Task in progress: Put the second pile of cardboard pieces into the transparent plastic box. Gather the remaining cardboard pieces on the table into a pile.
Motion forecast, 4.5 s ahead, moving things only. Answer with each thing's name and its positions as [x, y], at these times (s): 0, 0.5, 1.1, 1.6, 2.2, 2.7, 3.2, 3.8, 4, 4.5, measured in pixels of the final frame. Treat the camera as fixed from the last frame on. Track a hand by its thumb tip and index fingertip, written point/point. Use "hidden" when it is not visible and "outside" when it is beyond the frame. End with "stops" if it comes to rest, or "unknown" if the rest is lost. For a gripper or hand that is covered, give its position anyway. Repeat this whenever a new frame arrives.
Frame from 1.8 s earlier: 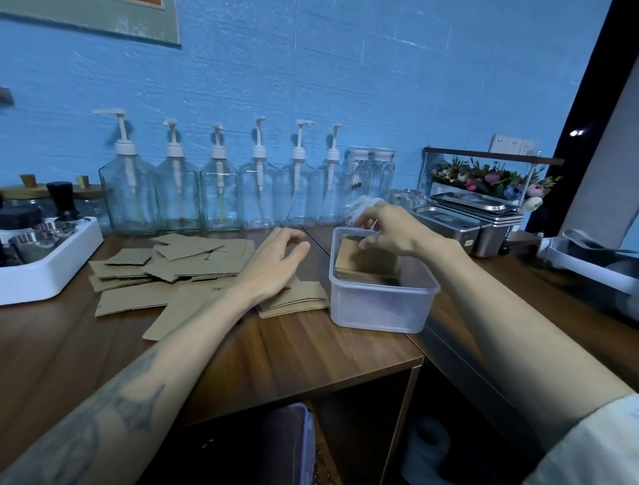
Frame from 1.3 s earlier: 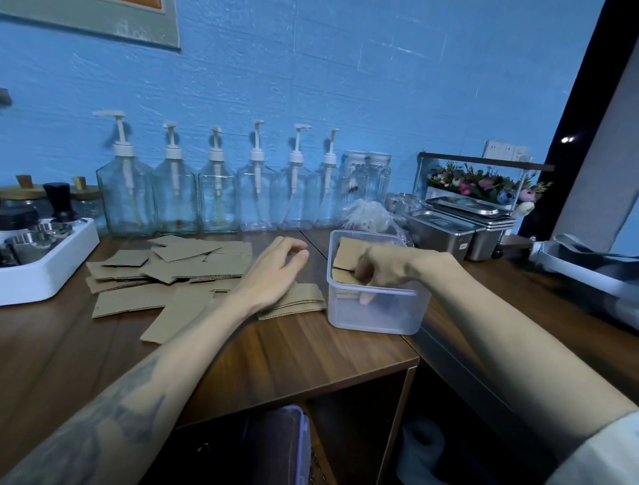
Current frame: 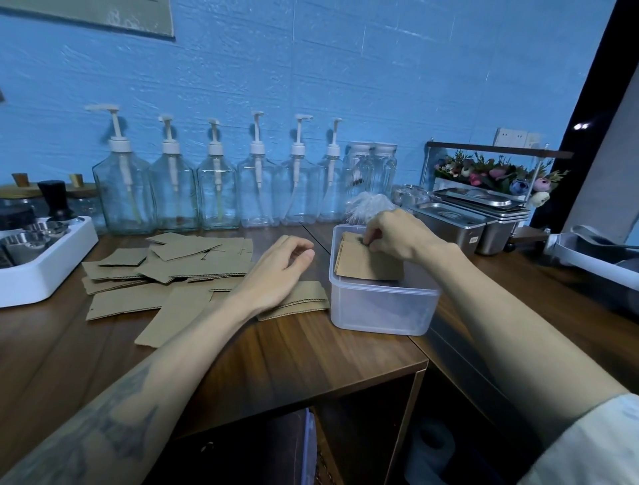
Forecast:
stack of brown cardboard pieces: hidden hidden hidden hidden [184, 245] [171, 243] [168, 255] [156, 266] [150, 264] [133, 265]
left hand: [310, 251]/[314, 247] [301, 252]/[303, 244] [163, 269]/[161, 255] [150, 276]/[154, 262] [144, 266]/[153, 259] [151, 265]/[154, 259] [140, 266]/[140, 264] [141, 270]/[139, 252] [128, 267]/[127, 254] [110, 265]/[114, 242]
right hand: [374, 245]/[365, 242] [359, 239]/[358, 230] [201, 262]/[203, 251] [180, 283]/[190, 261] [178, 240]/[179, 213] [189, 226]/[203, 214] [181, 220]/[182, 242] [170, 267]/[161, 246] [188, 264]/[190, 247] [204, 279]/[207, 244]

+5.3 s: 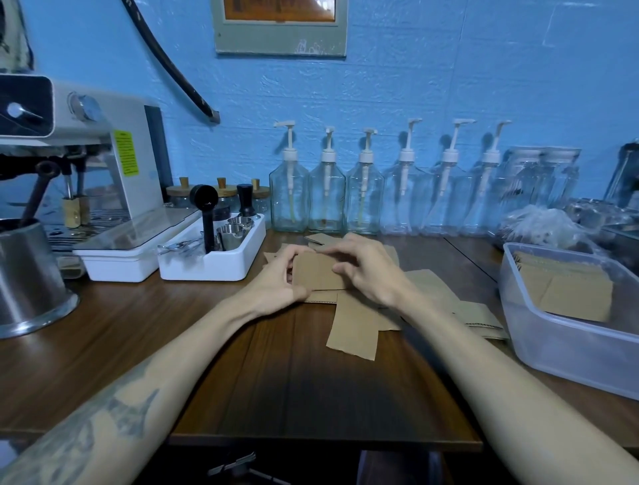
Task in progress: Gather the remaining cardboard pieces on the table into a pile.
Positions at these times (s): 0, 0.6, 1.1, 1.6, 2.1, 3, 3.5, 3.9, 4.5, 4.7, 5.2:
stack of brown cardboard pieces: [315, 271] [319, 271] [317, 270] [318, 270] [316, 271] [312, 263] [311, 267] [312, 269] [296, 277] [322, 271] [321, 271]
brown cardboard piece: [354, 327] [354, 327] [354, 327] [357, 321] [335, 268] hidden hidden hidden hidden hidden hidden
brown cardboard piece: [388, 321] [388, 321] [388, 321] [388, 321] [388, 321] [388, 321] [372, 311] [367, 296] [336, 255] [328, 268] hidden
left hand: [310, 292]/[316, 256] [308, 268]/[312, 254] [301, 268]/[307, 252] [299, 269]/[310, 252] [315, 260]/[316, 254] [291, 258]/[300, 245] [294, 263]/[302, 249] [295, 263]/[306, 250] [296, 251]/[309, 253] [308, 254]/[312, 254] [306, 272]/[315, 249]
right hand: [336, 265]/[319, 246] [346, 262]/[333, 247] [343, 290]/[344, 270] [344, 295]/[344, 282] [349, 247]/[358, 244] [347, 284]/[353, 260] [343, 292]/[351, 278] [353, 260]/[339, 257] [370, 244]/[363, 220] [358, 259]/[347, 243] [349, 264]/[335, 249]

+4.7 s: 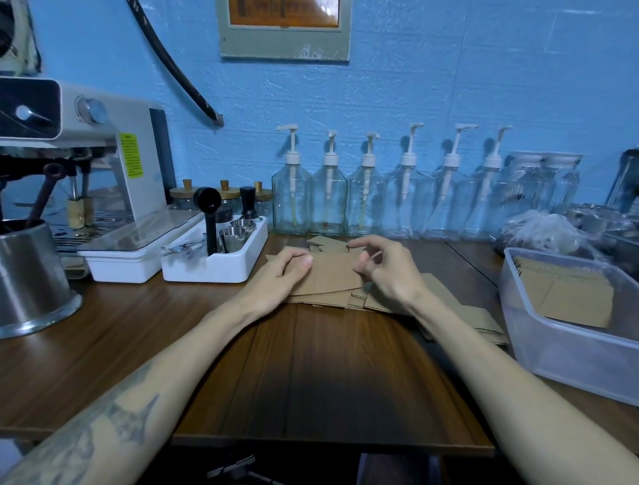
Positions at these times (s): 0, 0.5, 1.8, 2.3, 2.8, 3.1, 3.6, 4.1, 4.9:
brown cardboard piece: hidden hidden hidden hidden hidden [374, 268] [371, 267] [380, 258] [327, 276]
left hand: [309, 257]/[314, 257] [307, 275]/[316, 252] [323, 272]/[311, 257] [320, 282]/[313, 261] [310, 271]/[309, 255] [303, 270]/[302, 255] [303, 272]/[304, 253] [303, 271]/[305, 254] [309, 275]/[308, 257]
right hand: [359, 262]/[349, 246] [350, 267]/[336, 252] [330, 268]/[314, 250] [339, 279]/[343, 228] [341, 271]/[337, 246] [366, 276]/[374, 258] [373, 280]/[373, 262] [375, 253]/[387, 224] [339, 271]/[350, 245]

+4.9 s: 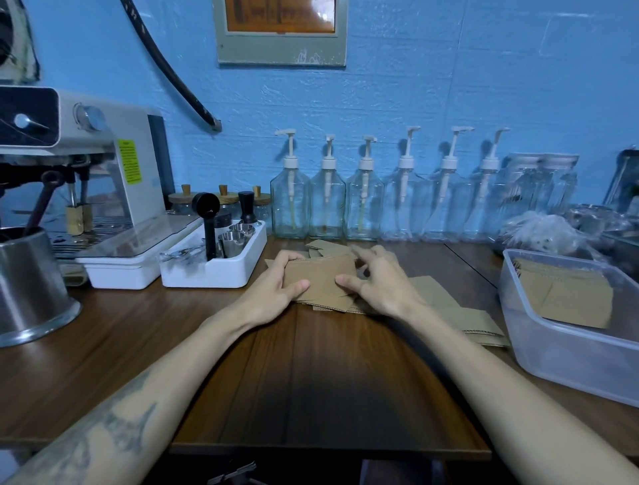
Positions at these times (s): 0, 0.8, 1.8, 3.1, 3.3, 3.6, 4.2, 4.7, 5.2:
stack of brown cardboard pieces: [319, 281] [321, 278] [313, 280] [323, 279] [337, 265] [353, 268] [351, 265] [348, 275] [364, 275]
brown cardboard piece: hidden [373, 279] [358, 270] [326, 279] hidden hidden hidden hidden hidden
brown cardboard piece: hidden hidden hidden hidden [335, 298] [335, 298] [327, 295] [297, 263] [326, 285]
left hand: [308, 280]/[307, 261] [306, 278]/[308, 259] [309, 275]/[309, 259] [319, 278]/[310, 257] [318, 283]/[302, 248] [323, 294]/[319, 276] [318, 299]/[309, 276] [298, 245]/[281, 220] [320, 295]/[314, 260]
right hand: [338, 275]/[349, 248] [365, 280]/[367, 259] [375, 253]/[379, 240] [331, 274]/[330, 256] [349, 260]/[346, 247] [364, 263]/[363, 250] [364, 263]/[362, 249] [355, 271]/[352, 252] [356, 271]/[345, 252]

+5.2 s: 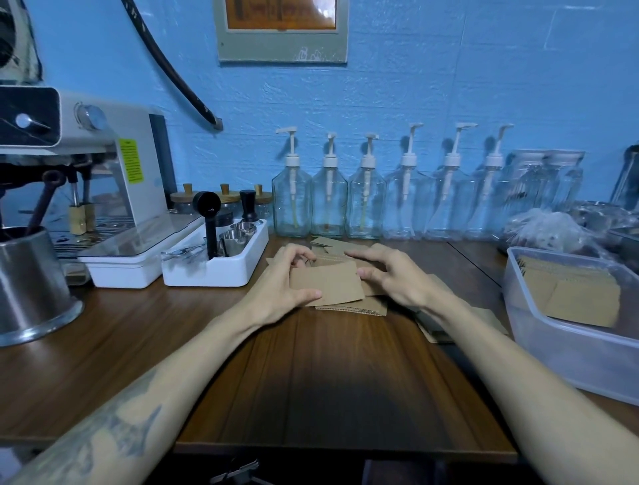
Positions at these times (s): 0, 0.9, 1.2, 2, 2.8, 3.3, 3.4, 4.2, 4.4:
stack of brown cardboard pieces: [365, 274] [330, 281] [325, 278] [348, 276] [347, 276] [343, 280] stops
brown cardboard piece: hidden hidden hidden [297, 256] [296, 255] [281, 252] [286, 242] [340, 281] [340, 283]
left hand: [321, 294]/[315, 259] [332, 288]/[321, 251] [329, 283]/[322, 257] [291, 255]/[289, 248] [303, 261]/[285, 247] [254, 254]/[257, 247] [263, 250]/[248, 234] [338, 284]/[322, 239] [339, 284]/[321, 238]
right hand: [358, 270]/[347, 250] [344, 282]/[335, 250] [332, 273]/[332, 250] [356, 270]/[356, 252] [354, 270]/[354, 252] [351, 273]/[349, 255] [352, 273]/[348, 254] [348, 257]/[336, 256] [349, 257]/[335, 255]

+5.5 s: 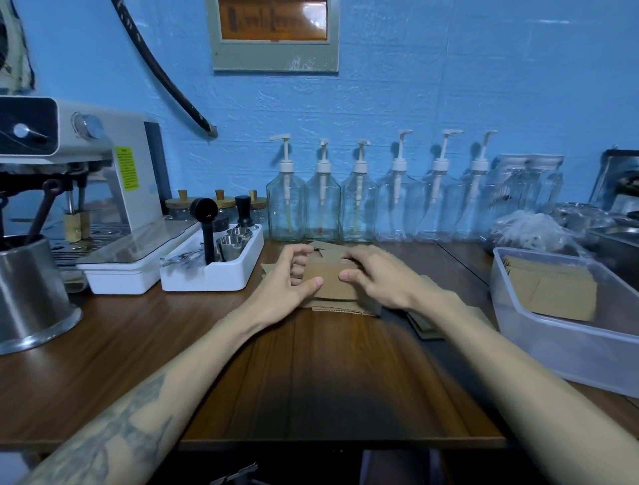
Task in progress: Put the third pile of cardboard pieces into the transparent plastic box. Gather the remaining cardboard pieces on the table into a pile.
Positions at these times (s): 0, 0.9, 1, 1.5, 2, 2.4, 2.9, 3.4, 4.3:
stack of brown cardboard pieces: [332, 279] [565, 302] [553, 303] [556, 300] [557, 302] [560, 302] stops
brown cardboard piece: hidden hidden hidden hidden hidden [455, 316] [455, 316] [438, 308] [349, 271]
left hand: [321, 280]/[313, 251] [511, 274]/[500, 274] [512, 277]/[512, 278] [511, 281]/[510, 281] [520, 280]/[516, 281] [499, 269]/[496, 273] [453, 312]/[428, 285] [437, 330]/[428, 288] [337, 261]/[331, 246]
right hand: [340, 271]/[340, 258] [568, 292]/[576, 287] [553, 298]/[559, 289] [551, 294]/[544, 272] [556, 289]/[546, 272] [553, 289]/[546, 269] [494, 254]/[490, 245] [449, 260]/[445, 249] [352, 255]/[352, 243]

